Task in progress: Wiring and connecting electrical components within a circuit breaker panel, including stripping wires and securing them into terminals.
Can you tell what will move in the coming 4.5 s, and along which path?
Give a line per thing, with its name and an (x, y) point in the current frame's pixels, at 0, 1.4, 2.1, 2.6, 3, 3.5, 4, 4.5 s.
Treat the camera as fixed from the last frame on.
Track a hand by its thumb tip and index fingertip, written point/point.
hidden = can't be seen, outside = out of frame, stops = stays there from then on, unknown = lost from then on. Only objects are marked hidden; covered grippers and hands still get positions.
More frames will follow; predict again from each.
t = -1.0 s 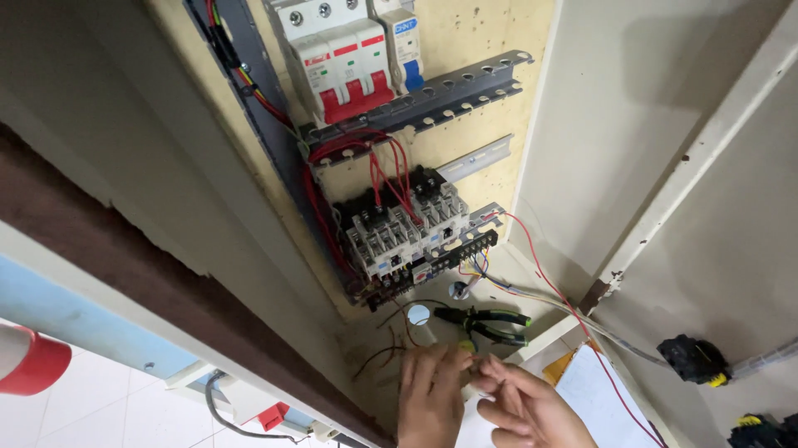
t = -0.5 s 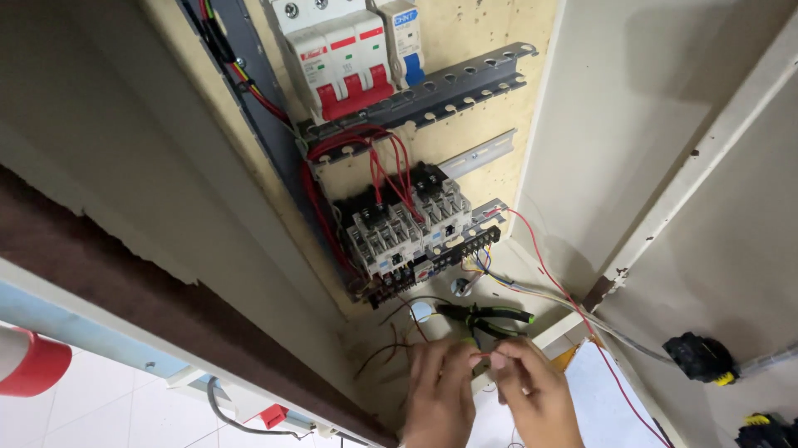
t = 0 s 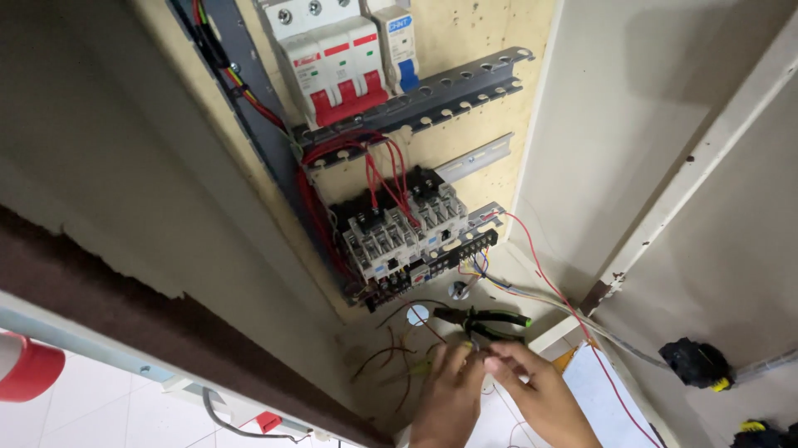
short red wire: (438, 335) (428, 329) (442, 275) (435, 266) (438, 259) (440, 259) (447, 253) (450, 256)
left hand: (476, 369)/(480, 356) (380, 302)/(367, 288) (393, 306)/(369, 290) (415, 304)/(390, 291) (462, 300)/(453, 274) (471, 279)/(467, 243) (468, 261)/(469, 254) (472, 251)/(467, 245)
right hand: (490, 364)/(484, 352) (469, 342)/(459, 333) (493, 282)/(481, 273) (474, 244)/(473, 248) (471, 241)/(466, 253) (476, 243)/(472, 241) (471, 242)/(474, 245) (477, 246)/(475, 244)

